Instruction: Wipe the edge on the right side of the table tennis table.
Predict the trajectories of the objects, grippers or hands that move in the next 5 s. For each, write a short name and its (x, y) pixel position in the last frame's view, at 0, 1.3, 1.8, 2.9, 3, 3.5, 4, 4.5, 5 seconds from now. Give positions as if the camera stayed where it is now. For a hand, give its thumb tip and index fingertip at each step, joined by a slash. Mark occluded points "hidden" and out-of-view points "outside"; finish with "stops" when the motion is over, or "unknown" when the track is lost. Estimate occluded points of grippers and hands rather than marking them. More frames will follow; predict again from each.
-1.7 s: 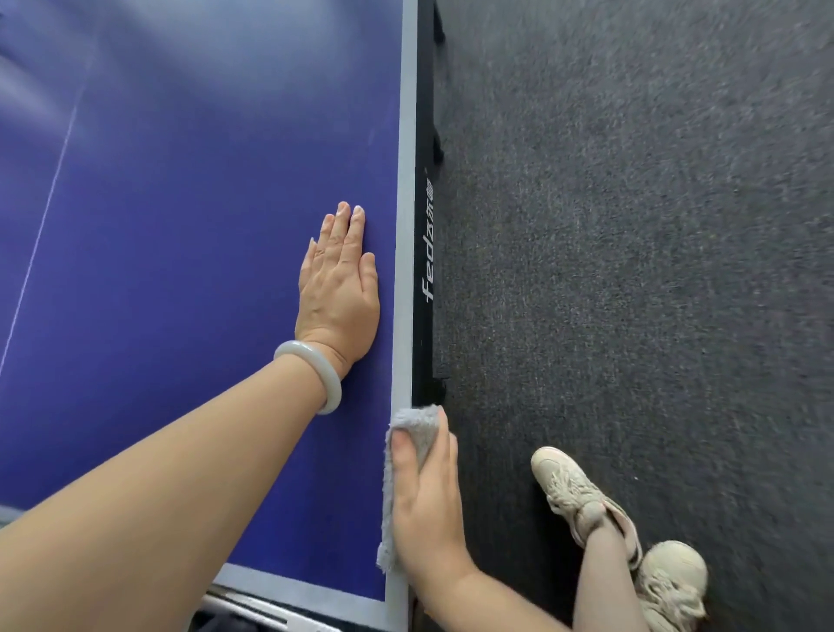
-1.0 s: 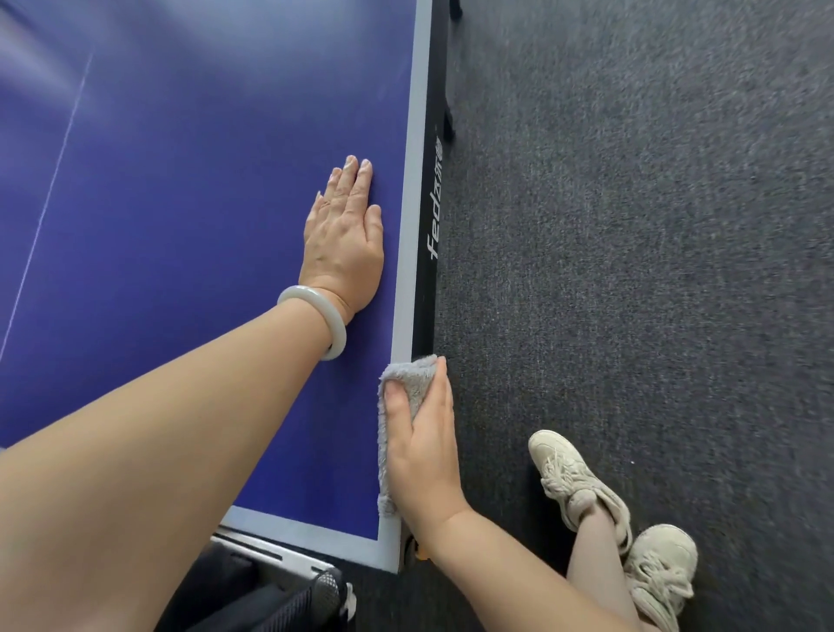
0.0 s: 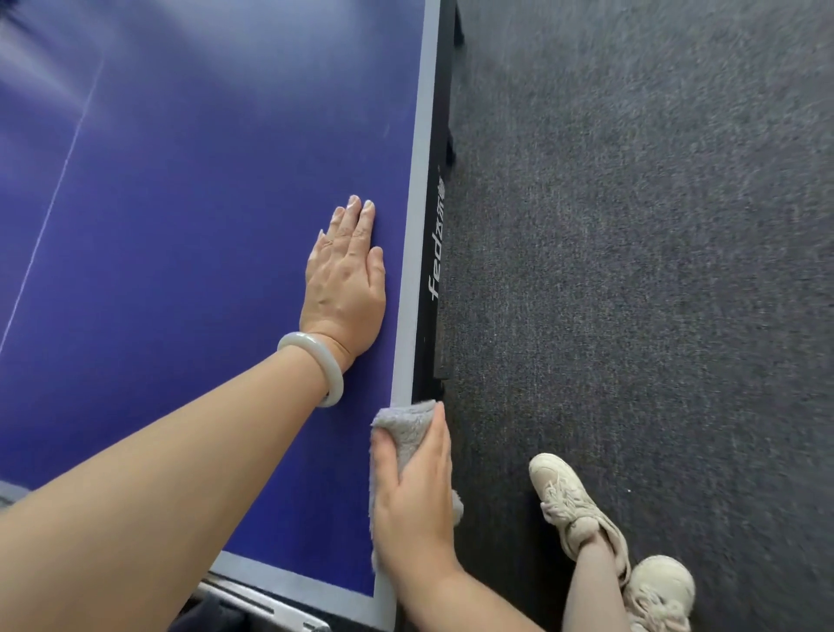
gray cleaning cloth: (405, 437) (424, 193) (432, 111) (436, 39) (436, 38) (434, 53) outside outside outside
left hand: (369, 247)/(362, 201) (361, 185)/(371, 168) (390, 81)/(394, 42) (396, 79)/(395, 52) (397, 80)/(396, 54) (384, 3)/outside outside outside outside
right hand: (377, 433)/(433, 390) (406, 169)/(414, 192) (419, 80)/(426, 118) (421, 14)/(429, 42) (420, 14)/(429, 40) (418, 25)/(436, 52) outside outside outside

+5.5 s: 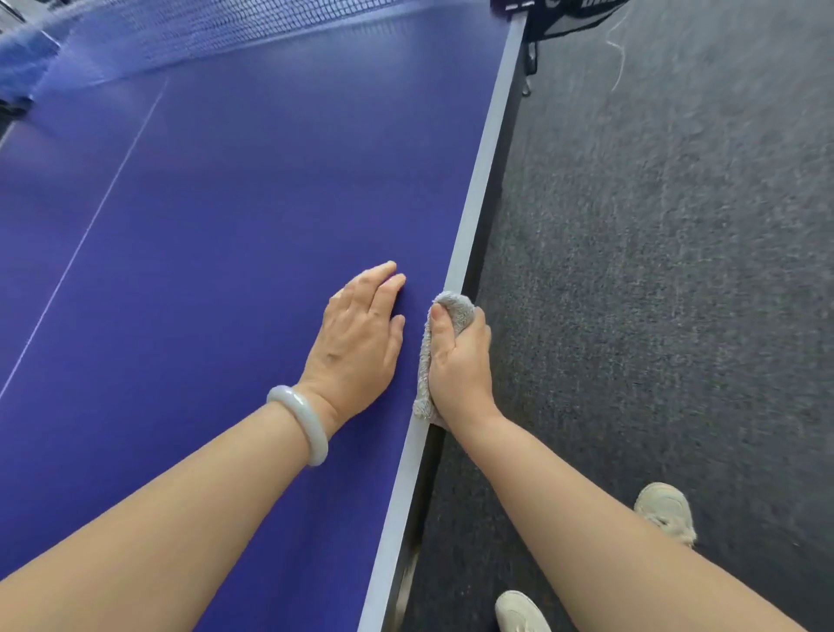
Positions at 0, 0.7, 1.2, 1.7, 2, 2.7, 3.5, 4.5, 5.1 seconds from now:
gray cleaning cloth: (447, 323) (464, 287) (480, 235) (490, 170) (489, 173) (516, 45) (493, 161) (489, 192) (471, 281)
left hand: (391, 315)/(393, 277) (434, 239)/(435, 193) (433, 240)/(434, 196) (435, 239)/(434, 197) (436, 223)/(437, 203) (460, 117)/(458, 80) (459, 118)/(458, 78) (427, 196)/(443, 166) (415, 252)/(421, 209)
right hand: (434, 306)/(456, 306) (452, 262)/(480, 269) (467, 215)/(469, 225) (479, 143)/(479, 182) (476, 144)/(480, 183) (507, 22)/(504, 69) (477, 132)/(484, 155) (477, 162)/(485, 191) (452, 256)/(449, 267)

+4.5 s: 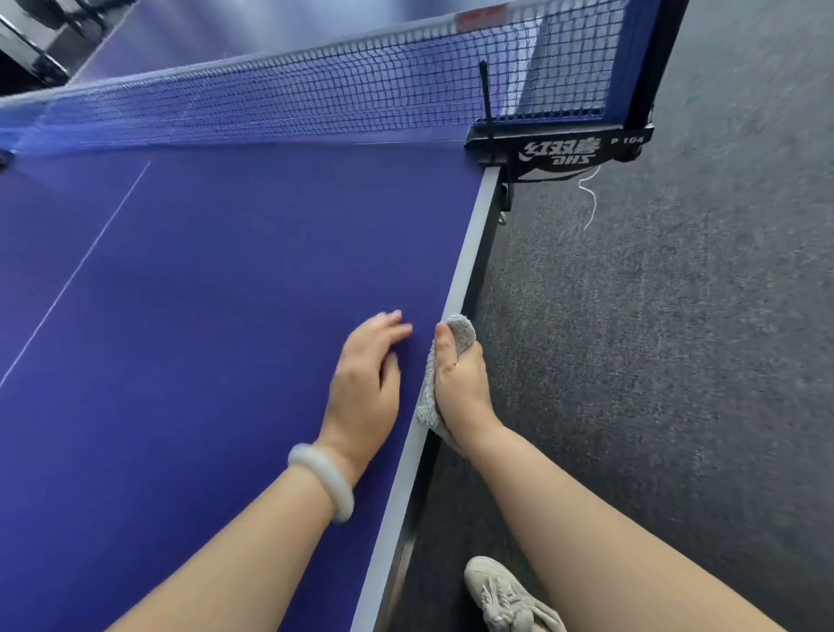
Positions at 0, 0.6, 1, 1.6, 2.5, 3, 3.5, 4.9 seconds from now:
gray cleaning cloth: (452, 344) (422, 468) (436, 413) (395, 537) outside outside outside outside
left hand: (384, 359)/(403, 327) (367, 422)/(376, 373) (365, 424)/(376, 373) (361, 418)/(373, 372) outside outside outside outside
right hand: (439, 321)/(450, 334) (402, 445)/(402, 439) (422, 395)/(425, 397) (375, 515)/(391, 506) outside outside outside outside

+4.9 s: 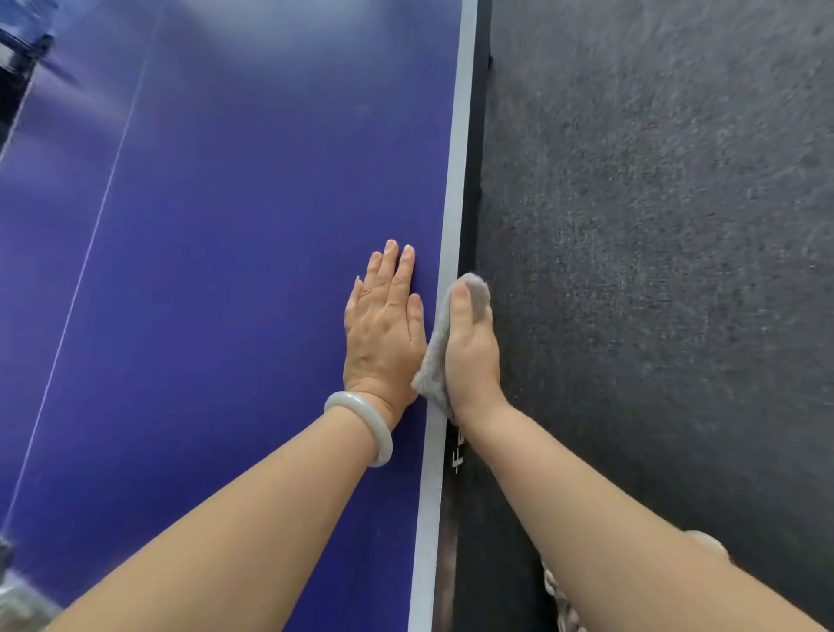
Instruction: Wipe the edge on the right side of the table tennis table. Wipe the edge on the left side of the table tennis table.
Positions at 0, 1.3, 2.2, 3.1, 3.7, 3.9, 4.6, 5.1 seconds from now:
gray cleaning cloth: (450, 326) (445, 578) (437, 578) outside outside outside outside outside
left hand: (409, 296)/(403, 247) (396, 502)/(396, 438) (388, 492)/(395, 440) (624, 497)/(624, 457) outside outside outside outside
right hand: (459, 284)/(462, 279) (447, 556)/(444, 518) (438, 571)/(454, 512) outside outside outside outside outside

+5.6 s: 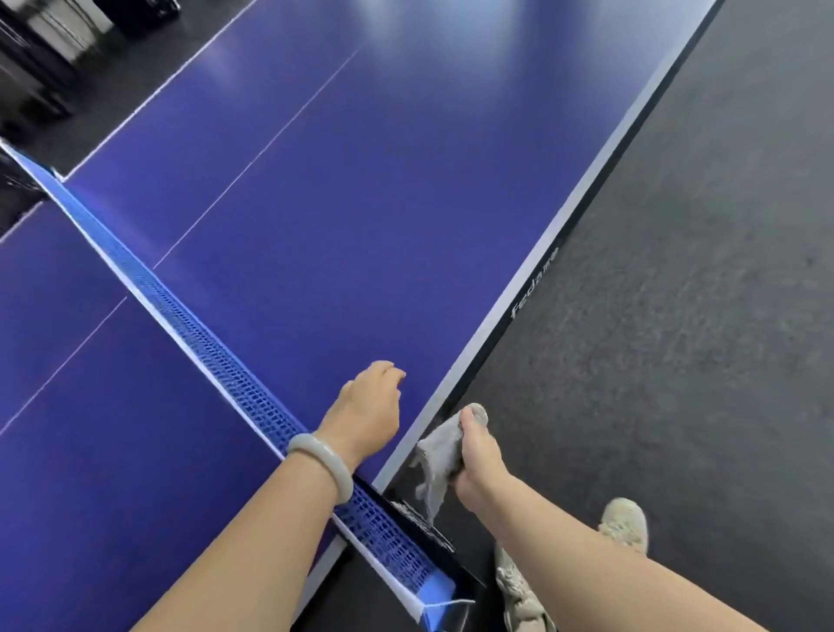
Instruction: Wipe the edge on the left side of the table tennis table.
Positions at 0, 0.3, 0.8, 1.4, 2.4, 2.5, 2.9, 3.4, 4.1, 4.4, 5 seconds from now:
gray cleaning cloth: (442, 455) (402, 457) (414, 435) (464, 367) (508, 312) (508, 311) (497, 320) (491, 327) (529, 271) (581, 194) (566, 221)
left hand: (391, 386)/(399, 367) (426, 325)/(426, 293) (437, 329)/(442, 300) (437, 328)/(443, 299) (436, 328)/(444, 299) (437, 328)/(443, 298) (438, 329)/(444, 299) (440, 332)/(443, 302) (513, 216)/(519, 190) stops
right hand: (457, 409)/(443, 420) (392, 428)/(398, 444) (398, 426)/(402, 418) (441, 358)/(444, 359) (487, 298)/(515, 300) (485, 298)/(524, 298) (484, 300)/(521, 300) (478, 309)/(509, 317) (521, 252)/(549, 264) (573, 176)/(588, 192) (565, 197)/(567, 215)

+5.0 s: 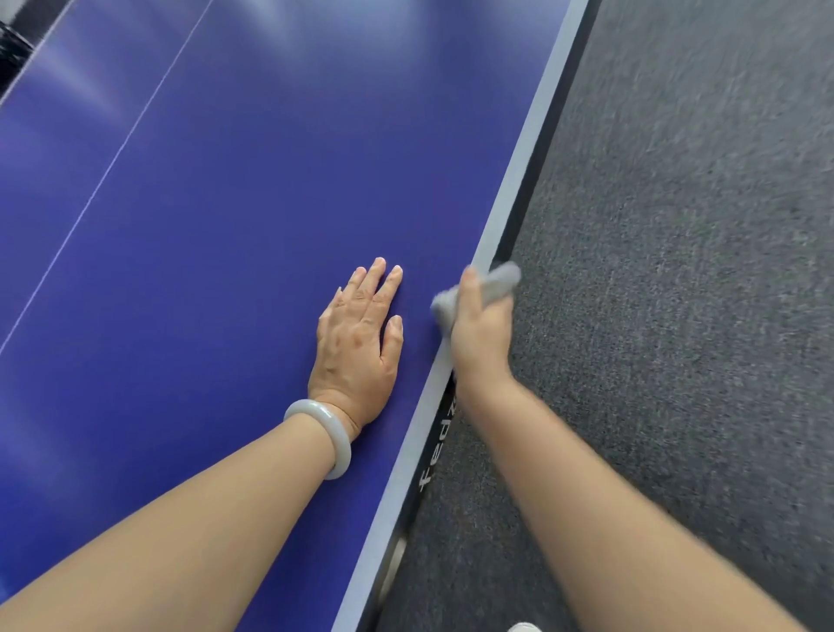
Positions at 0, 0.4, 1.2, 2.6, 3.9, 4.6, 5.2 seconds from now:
gray cleaning cloth: (477, 295) (438, 414) (495, 245) (561, 74) (566, 41) (579, 10) (580, 30)
left hand: (392, 315)/(392, 268) (392, 317)/(393, 269) (416, 257)/(415, 242) (502, 111)/(506, 77) (502, 112)/(501, 87) outside outside
right hand: (464, 266)/(479, 278) (418, 394)/(463, 367) (480, 218)/(511, 221) (576, 40)/(572, 60) (566, 5)/(579, 41) outside/(601, 3) outside/(598, 20)

